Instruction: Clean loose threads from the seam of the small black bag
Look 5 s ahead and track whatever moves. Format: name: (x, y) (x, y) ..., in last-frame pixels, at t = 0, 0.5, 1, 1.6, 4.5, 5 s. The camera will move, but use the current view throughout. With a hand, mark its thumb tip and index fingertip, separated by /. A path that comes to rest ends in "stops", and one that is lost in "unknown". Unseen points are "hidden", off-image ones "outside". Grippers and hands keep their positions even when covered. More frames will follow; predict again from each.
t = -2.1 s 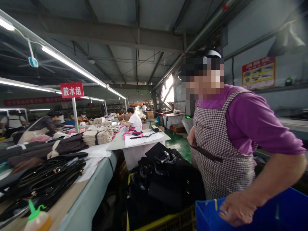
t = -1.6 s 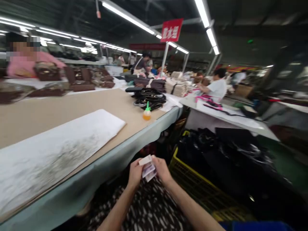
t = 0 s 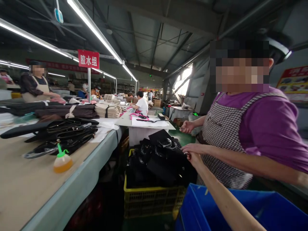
pale folded banknote: (186, 153) (188, 124) hidden hidden hidden hidden
right hand: (187, 150)/(190, 150) (187, 145)/(186, 147) outside unknown

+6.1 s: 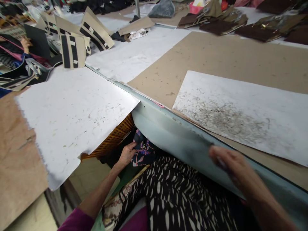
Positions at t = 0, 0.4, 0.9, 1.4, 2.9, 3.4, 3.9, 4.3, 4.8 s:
folded purple banknotes: (222, 164) (156, 164) (158, 153) (159, 158) hidden hidden hidden hidden hidden
dark floral handbag: (143, 149) (139, 148) (145, 145) (147, 140) (156, 141) (179, 145) (212, 185) (220, 191) (202, 175)
small black zippered pouch: hidden hidden hidden hidden hidden hidden hidden (220, 159) (209, 139)
left hand: (135, 151)/(139, 149) (129, 162)/(136, 159) (136, 160)/(141, 157) (149, 161)/(154, 158) unknown
right hand: (214, 150)/(220, 162) (152, 154)/(152, 155) (154, 146)/(158, 152) (156, 149)/(160, 155) (163, 153)/(160, 154) (208, 162)/(201, 160) (226, 166)/(221, 164) (238, 163)/(231, 164) (227, 169)/(222, 169)

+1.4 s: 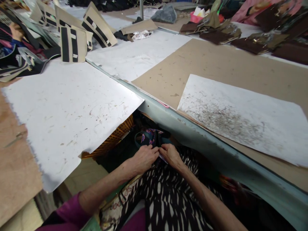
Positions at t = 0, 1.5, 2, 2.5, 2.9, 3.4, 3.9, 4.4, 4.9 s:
folded purple banknotes: (163, 157) hidden hidden hidden hidden hidden (250, 205) (184, 175) (176, 170)
dark floral handbag: (150, 140) (160, 140) (183, 144) (215, 182) (225, 187) (205, 173) (212, 172) stops
small black zippered pouch: hidden hidden hidden hidden (225, 157) (217, 138) (198, 152) (182, 145) (170, 144)
right hand: (160, 149)/(163, 154) (167, 152)/(163, 154) (215, 160)/(207, 158) (230, 164)/(225, 163) (241, 160)/(233, 163) (229, 167)/(223, 167) (247, 184)/(236, 177) (183, 165)/(181, 163) (180, 161)/(176, 164)

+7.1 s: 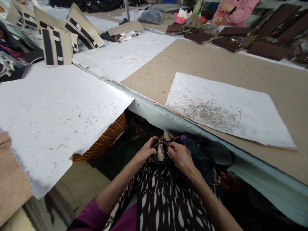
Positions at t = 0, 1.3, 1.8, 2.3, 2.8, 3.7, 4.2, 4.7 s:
folded purple banknotes: hidden (162, 156) (177, 151) (169, 157) (173, 163) (180, 164) (181, 172) (182, 182)
small black zippered pouch: (160, 151) (160, 153) (158, 150) (157, 156) (156, 159) (158, 161) (153, 150) (164, 151)
left hand: (156, 153)/(159, 138) (156, 147)/(154, 140) (155, 147)/(151, 138) (153, 145)/(156, 140) (159, 152)/(157, 148) (164, 150)/(163, 149) (154, 137)/(153, 139) (159, 136)/(158, 136)
right hand: (170, 148)/(169, 151) (166, 155)/(165, 161) (179, 151)/(176, 151) (174, 155)/(167, 152) (167, 154)/(173, 156) (168, 152)/(168, 154) (168, 161)/(165, 163) (170, 163)/(169, 163)

